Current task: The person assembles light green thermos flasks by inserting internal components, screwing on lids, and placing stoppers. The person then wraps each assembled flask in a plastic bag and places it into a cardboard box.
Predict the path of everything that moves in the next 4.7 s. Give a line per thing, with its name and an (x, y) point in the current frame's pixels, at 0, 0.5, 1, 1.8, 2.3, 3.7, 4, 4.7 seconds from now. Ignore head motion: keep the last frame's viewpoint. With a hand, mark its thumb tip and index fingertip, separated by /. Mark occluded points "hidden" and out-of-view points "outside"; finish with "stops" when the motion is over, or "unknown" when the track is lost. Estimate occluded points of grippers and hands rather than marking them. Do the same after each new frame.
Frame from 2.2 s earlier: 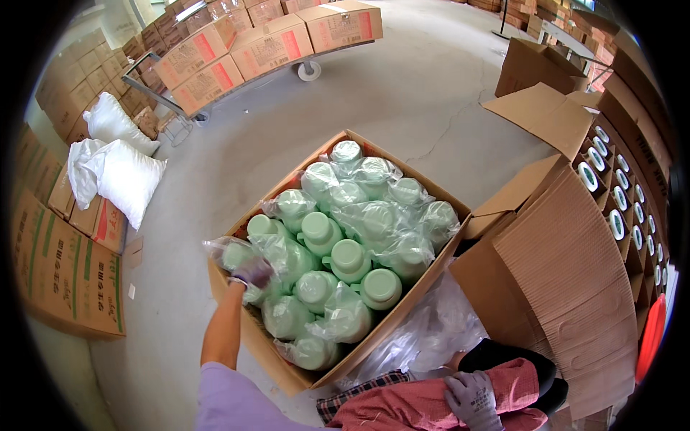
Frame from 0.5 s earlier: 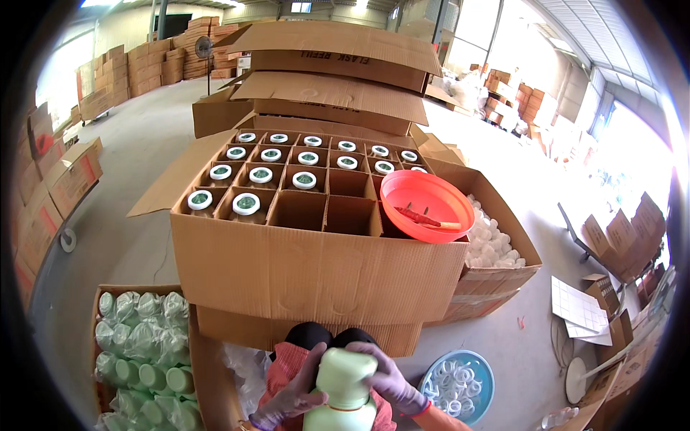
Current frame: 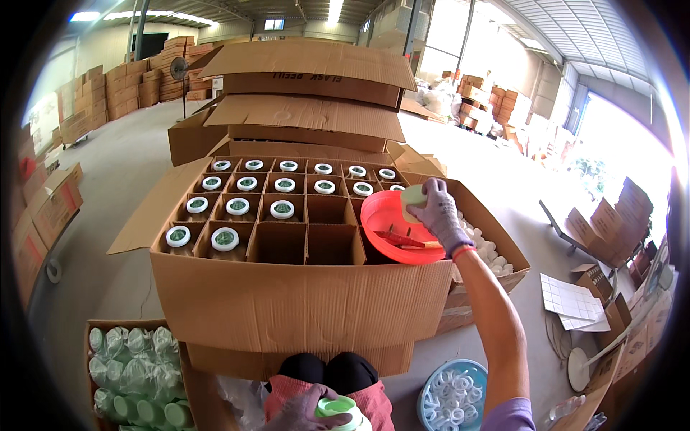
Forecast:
light green thermos body with handle: (345, 418) (308, 416) (268, 383) (253, 387) (251, 387) (204, 349) (333, 393) outside
wooden-handled knife: (423, 244) (423, 244) (429, 237) (335, 395) (333, 412) (404, 242) (391, 242) (391, 242)
green threaded base cap with black center: hidden hidden hidden hidden hidden (261, 323) (360, 347) (335, 407)
left hand: (342, 418)/(332, 397) (295, 425)/(295, 386) (292, 424)/(278, 379) (302, 414)/(292, 377) (309, 417)/(298, 394) (166, 400)/(143, 366) outside/(280, 412) (293, 409)/(298, 387)
right hand: (408, 209)/(421, 186) (411, 230)/(412, 225) (446, 231)/(440, 217) (354, 399)/(341, 386) (344, 420)/(349, 413) (409, 236)/(415, 220) (362, 389)/(364, 355) (368, 421)/(362, 393)

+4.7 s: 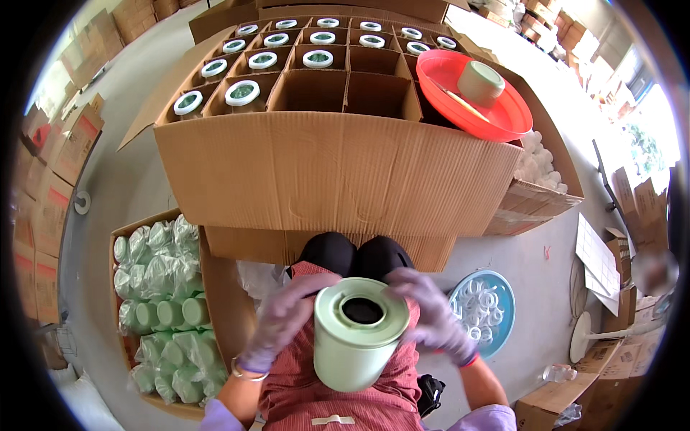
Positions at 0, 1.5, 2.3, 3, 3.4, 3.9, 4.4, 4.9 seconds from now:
light green thermos body with handle: (356, 347) (333, 329) (355, 302) (351, 345) (351, 345) (291, 364) (268, 348) (287, 314)
green threaded base cap with black center: (362, 311) (255, 209) (363, 90) stops
silver glass flask liner: (318, 61) (318, 61) (323, 67) (288, 191) (335, 255) (309, 305) (290, 340) (316, 328)
left hand: (312, 306)/(324, 276) (281, 271)/(283, 234) (354, 303)/(367, 284) (228, 202)/(268, 167) (302, 227)/(307, 193) (252, 356)/(248, 333) (260, 352)/(257, 331) (250, 315)/(247, 287)
right hand: (396, 331)/(397, 293) (286, 254)/(270, 170) (318, 66)/(315, 56) (330, 246)/(318, 166) (409, 333)/(404, 261) (359, 421)/(333, 337) (297, 386)/(281, 314) (341, 364)/(363, 300)

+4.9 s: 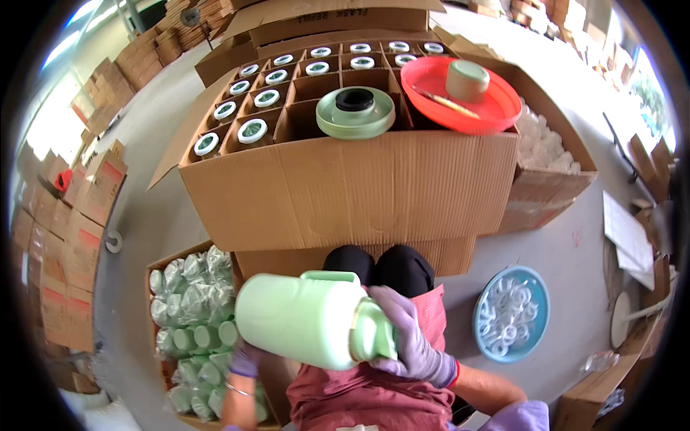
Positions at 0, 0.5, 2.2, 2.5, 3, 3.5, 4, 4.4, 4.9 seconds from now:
light green thermos body with handle: (310, 320) (363, 317) (375, 353) (379, 362) (423, 372) (408, 346) (413, 342) (411, 310) (392, 284)
green threaded base cap with black center: (355, 111) (353, 112) (376, 320) (383, 333) (473, 346) (470, 342) (470, 330) (472, 304) (452, 279)
silver glass flask liner: (336, 336) (362, 312) hidden hidden hidden hidden hidden hidden hidden
left hand: (282, 328)/(278, 303) (376, 342)/(380, 288) (378, 352)/(386, 313) (389, 364)/(387, 315) (386, 348)/(390, 342) (391, 355)/(406, 330) (389, 323)/(400, 305) (402, 324)/(415, 313) (383, 299)/(390, 284)
right hand: (363, 365)/(378, 301) (369, 145)/(354, 112) (379, 279)/(371, 271) (366, 308)/(350, 294) (471, 347)/(483, 331) (476, 308)/(456, 291) (475, 317)/(459, 271) (462, 288)/(451, 264) (458, 259)/(443, 231)

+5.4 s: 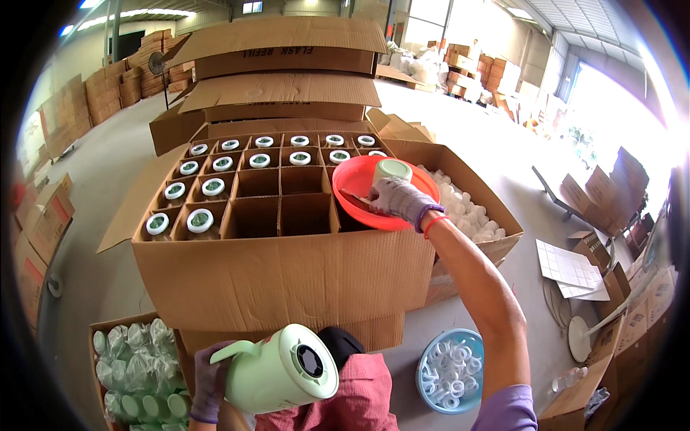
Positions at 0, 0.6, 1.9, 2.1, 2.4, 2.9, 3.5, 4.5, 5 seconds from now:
light green thermos body with handle: (272, 373) (274, 370) (266, 377) (268, 381) (279, 374) (303, 410) (318, 387) (238, 341) (264, 361)
green threaded base cap with black center: (308, 361) (309, 357) (304, 369) (306, 375) (325, 365) (330, 379) (322, 386) hidden hidden
red two-pronged wrench: (363, 206) (360, 199) (344, 366) (345, 381) (344, 344) (371, 179) (378, 206) stops
left hand: (233, 354)/(236, 348) (235, 349)/(240, 346) (248, 339)/(259, 354) (250, 342)/(260, 356) (242, 358)/(243, 358) (266, 403)/(258, 363) (277, 403)/(279, 374) (231, 377)/(230, 363) (250, 393)/(257, 382)
right hand: (371, 206)/(375, 202) (359, 199)/(367, 199) (336, 377)/(327, 374) (332, 382)/(324, 378) (328, 346)/(332, 347) (368, 193)/(379, 185) (444, 233)/(445, 232) (428, 234)/(430, 229) (400, 335)/(399, 312)

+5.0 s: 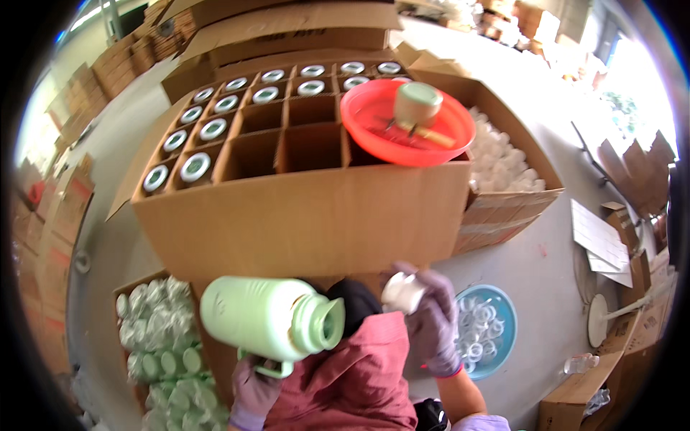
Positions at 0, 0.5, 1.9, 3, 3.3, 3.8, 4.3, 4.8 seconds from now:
light green thermos body with handle: (267, 317) (269, 321) (254, 295) (343, 390) (320, 394) stops
light green cup lid: (417, 105) (417, 105) (330, 150) (347, 349) (323, 346) (320, 351) stops
white plastic stopper: (403, 293) (338, 329) (310, 280) hidden hidden hidden hidden hidden
clear plastic bag: hidden hidden hidden (224, 353) (240, 343) (209, 345) (184, 305) (193, 290)
left hand: (251, 353)/(260, 341) (258, 362)/(266, 348) (241, 341)/(249, 330) (295, 413)/(302, 400) (248, 339)/(238, 333) (226, 339)/(224, 327) (146, 320)/(135, 282) (216, 313)/(209, 295)
right hand: (415, 298)/(415, 271) (327, 342)/(346, 314) (342, 197)/(333, 117) (344, 354)/(329, 322) (312, 327)/(308, 301) (298, 322)/(289, 299) (250, 306)/(249, 283) (247, 321)/(246, 317)

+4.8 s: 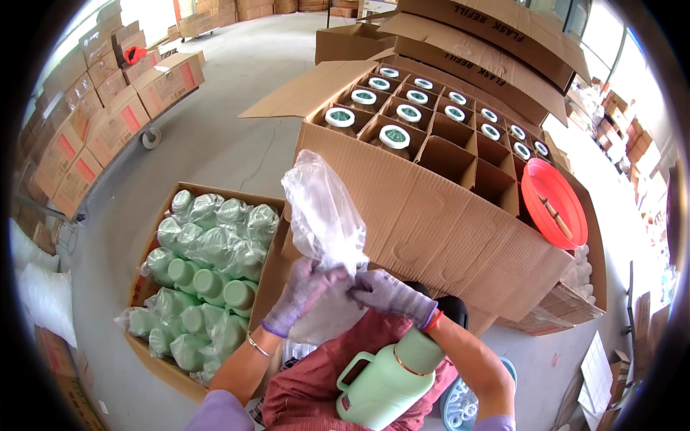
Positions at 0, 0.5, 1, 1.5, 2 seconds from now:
clear plastic bag: (327, 237) (293, 226) (297, 240) (339, 251) (412, 268)
left hand: (327, 269)/(324, 248) (280, 227)/(275, 219) (297, 253)/(299, 235) (337, 254)/(336, 220) (370, 301)/(370, 276)
right hand: (349, 290)/(347, 286) (363, 285)/(360, 276) (360, 295)/(360, 287) (365, 272)/(371, 252) (461, 315)/(473, 300)

